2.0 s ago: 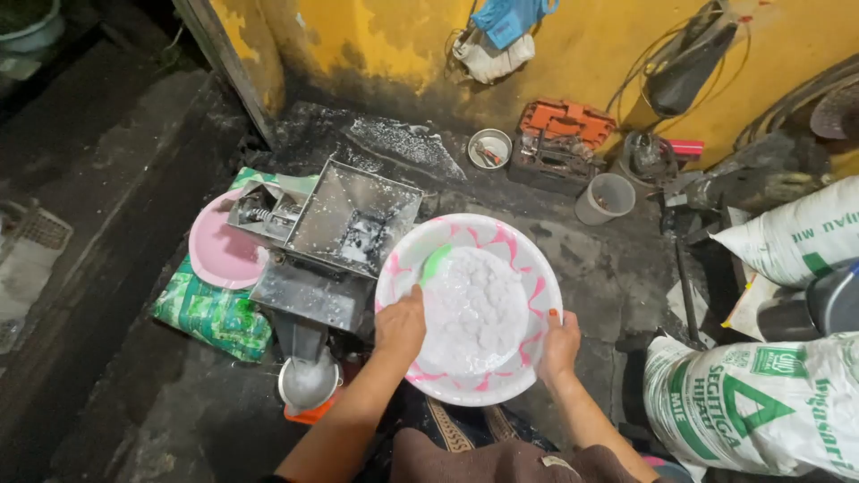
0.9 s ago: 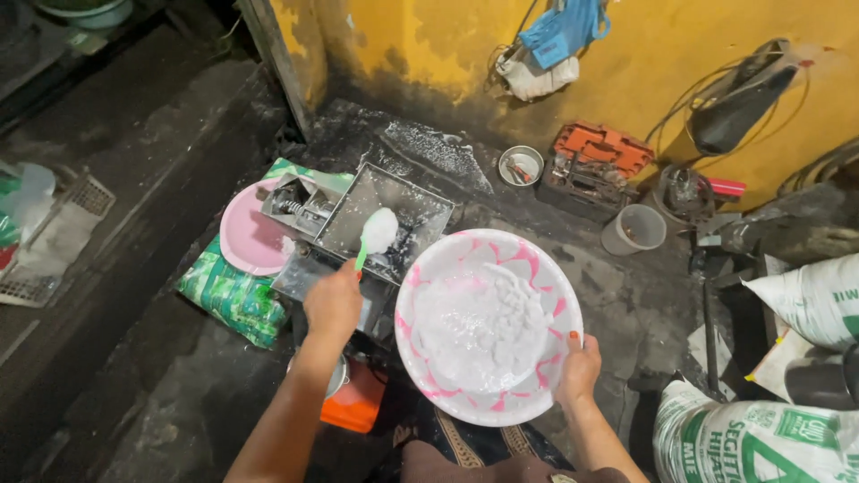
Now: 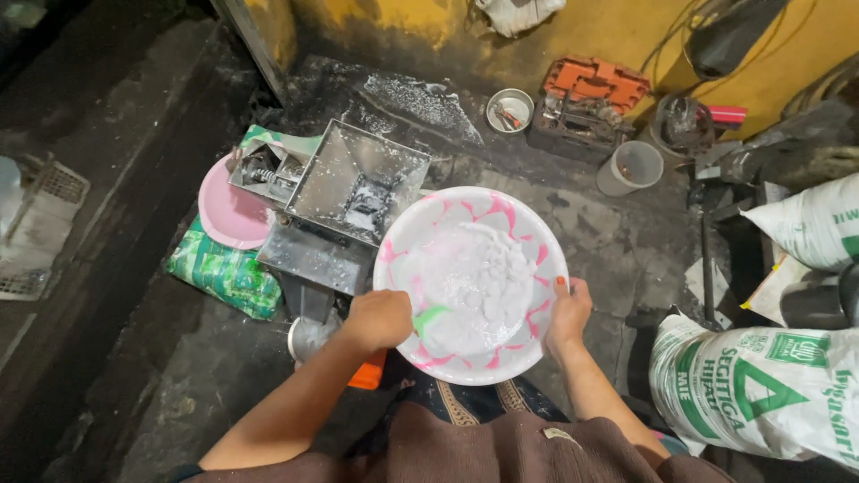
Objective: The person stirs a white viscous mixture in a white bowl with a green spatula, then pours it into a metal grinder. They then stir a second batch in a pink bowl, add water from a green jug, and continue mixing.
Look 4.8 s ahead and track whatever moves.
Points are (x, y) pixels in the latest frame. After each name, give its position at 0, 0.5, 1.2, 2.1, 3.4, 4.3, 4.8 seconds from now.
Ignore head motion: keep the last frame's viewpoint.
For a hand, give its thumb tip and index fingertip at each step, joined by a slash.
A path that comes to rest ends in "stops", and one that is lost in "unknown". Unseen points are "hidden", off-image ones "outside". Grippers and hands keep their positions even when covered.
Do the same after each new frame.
green plastic spatula: (429, 317) (440, 322) (340, 203) (478, 277) (416, 249) (450, 291) (343, 204)
left hand: (403, 314)/(397, 323) (410, 325)/(416, 321) (325, 239)/(323, 232) (461, 287)/(461, 282) (396, 288)/(401, 275) (423, 307)/(430, 299) (332, 245)/(329, 234)

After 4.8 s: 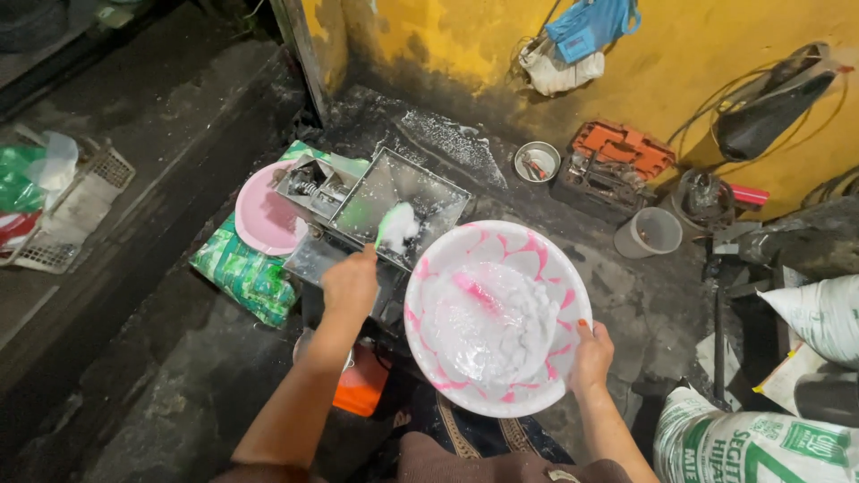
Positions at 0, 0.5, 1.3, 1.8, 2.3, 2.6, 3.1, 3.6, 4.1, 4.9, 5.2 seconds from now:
green plastic spatula: (389, 227) (444, 268) (498, 351) (427, 272) (432, 213) (483, 260) (504, 336) (438, 271) (386, 221) (461, 369) (433, 284)
left hand: (372, 262)/(371, 252) (418, 298)/(421, 298) (476, 359)/(478, 361) (388, 302)/(396, 299) (397, 261)/(401, 249) (449, 296)/(454, 287) (475, 338)/(477, 334) (399, 291)/(410, 282) (354, 263)/(362, 243) (433, 365)/(432, 371) (408, 306)/(409, 319)

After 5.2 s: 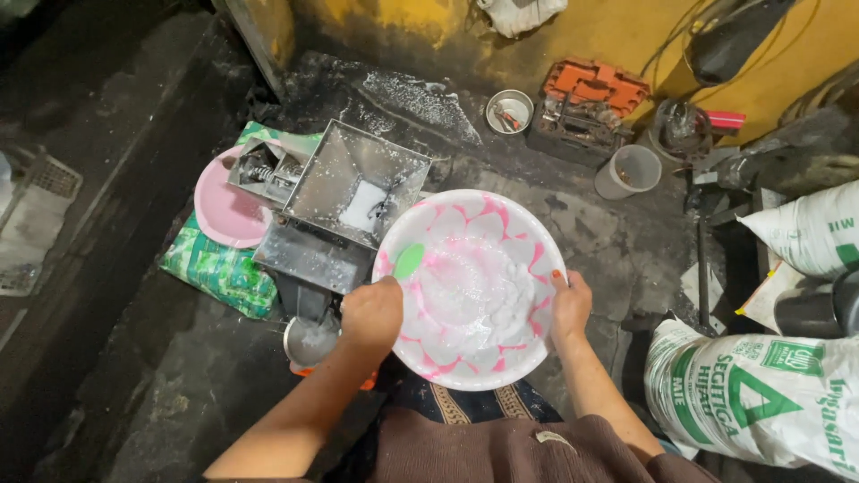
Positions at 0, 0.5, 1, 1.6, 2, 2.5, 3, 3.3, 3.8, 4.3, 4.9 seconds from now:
white basin with pink flower pattern: (470, 290) (475, 276) (475, 274) (473, 275) (469, 286) (477, 277) (478, 277) (475, 276) (473, 271) (476, 264) (476, 277)
green plastic spatula: (405, 263) (417, 246) (441, 237) (410, 256) (460, 330) (489, 294) (393, 232) (344, 212) (438, 212) (491, 284) (408, 241)
left hand: (382, 290)/(385, 303) (394, 286)/(395, 283) (417, 274)/(419, 272) (407, 289)/(411, 294) (433, 337)/(429, 344) (463, 324)/(472, 313) (365, 266)/(372, 258) (323, 251)/(322, 244) (411, 249)/(414, 253) (460, 299)/(468, 296) (364, 268)/(375, 256)

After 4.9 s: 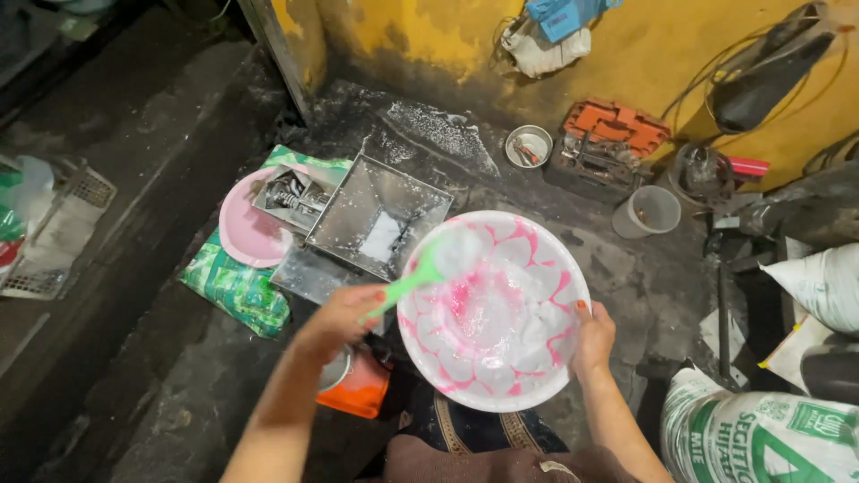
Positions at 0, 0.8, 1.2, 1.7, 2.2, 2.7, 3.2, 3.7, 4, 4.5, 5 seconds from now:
green plastic spatula: (429, 272) (464, 260) (520, 313) (512, 335) (456, 358) (486, 347) (499, 345) (512, 296) (387, 220) (429, 233) (472, 308)
left hand: (385, 297)/(396, 285) (440, 296)/(439, 274) (471, 323)/(479, 321) (472, 346)/(483, 344) (424, 374)/(427, 379) (457, 356)/(456, 357) (468, 379)/(468, 375) (460, 325)/(472, 318) (361, 265)/(363, 259) (407, 292)/(403, 281) (434, 341)/(440, 303)
right hand: (575, 302)/(573, 303) (575, 302)/(571, 304) (577, 304)/(574, 306) (577, 301)/(574, 303) (577, 303)/(570, 308) (572, 306)/(568, 309) (571, 304)/(568, 309) (575, 305)/(574, 306) (575, 302)/(573, 304) (578, 300)/(579, 301) (540, 317)/(555, 294)

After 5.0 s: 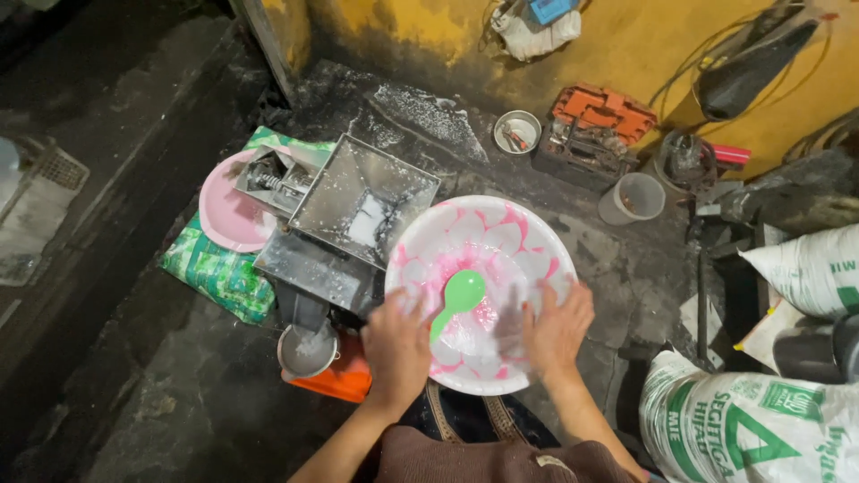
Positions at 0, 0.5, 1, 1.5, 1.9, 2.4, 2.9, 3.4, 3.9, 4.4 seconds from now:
white basin with pink flower pattern: (481, 294) (481, 302) (480, 301) (499, 310) (516, 315) (500, 291) (429, 211) (349, 138) (350, 149) (357, 145)
green plastic spatula: (459, 297) (471, 279) (443, 315) (490, 308) (514, 269) (545, 243) (482, 209) (368, 174) (361, 94) (302, 125)
left hand: (421, 329)/(426, 292) (426, 332)/(400, 313) (435, 344)/(411, 321) (472, 378)/(458, 355) (483, 376)/(479, 346) (451, 349)/(448, 319) (384, 292)/(365, 266) (285, 212)/(270, 198) (279, 200)/(266, 164) (274, 189)/(273, 156)
right hand: (527, 305)/(541, 282) (489, 341)/(482, 305) (479, 340)/(473, 321) (528, 323)/(533, 314) (565, 295)/(537, 272) (589, 269)/(571, 245) (520, 261)/(507, 228) (416, 206)/(412, 200) (402, 151)/(387, 118) (345, 168)/(331, 144)

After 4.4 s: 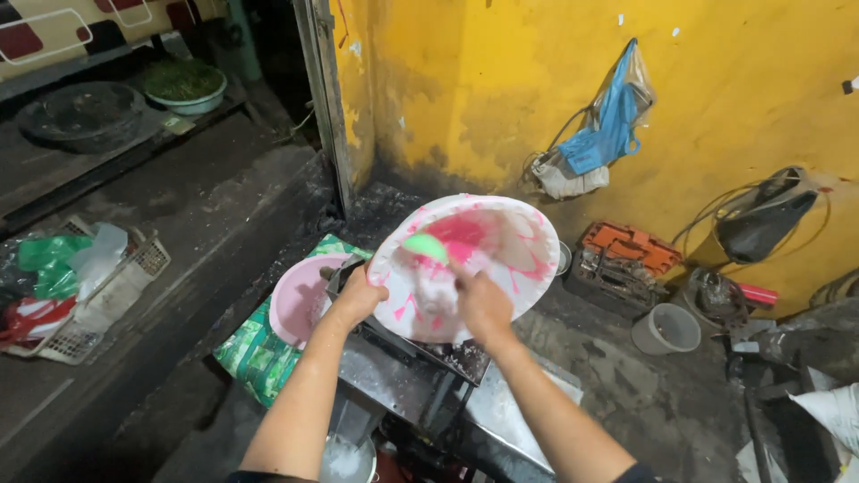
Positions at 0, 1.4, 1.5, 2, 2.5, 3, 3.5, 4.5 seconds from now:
green plastic spatula: (429, 250) (446, 275) (446, 248) (495, 260) (476, 293) (449, 302) (464, 335) (479, 281)
left hand: (391, 298)/(390, 270) (390, 294)/(385, 270) (391, 295)/(386, 273) (393, 296)/(387, 268) (390, 297)/(391, 251) (382, 299)/(388, 244) (383, 300)/(388, 244) (391, 293)/(383, 267)
right hand: (461, 285)/(448, 265) (481, 305)/(477, 297) (486, 281)/(470, 257) (524, 307)/(520, 287) (504, 330)/(493, 308) (479, 332)/(469, 313) (497, 356)/(482, 342) (505, 319)/(495, 295)

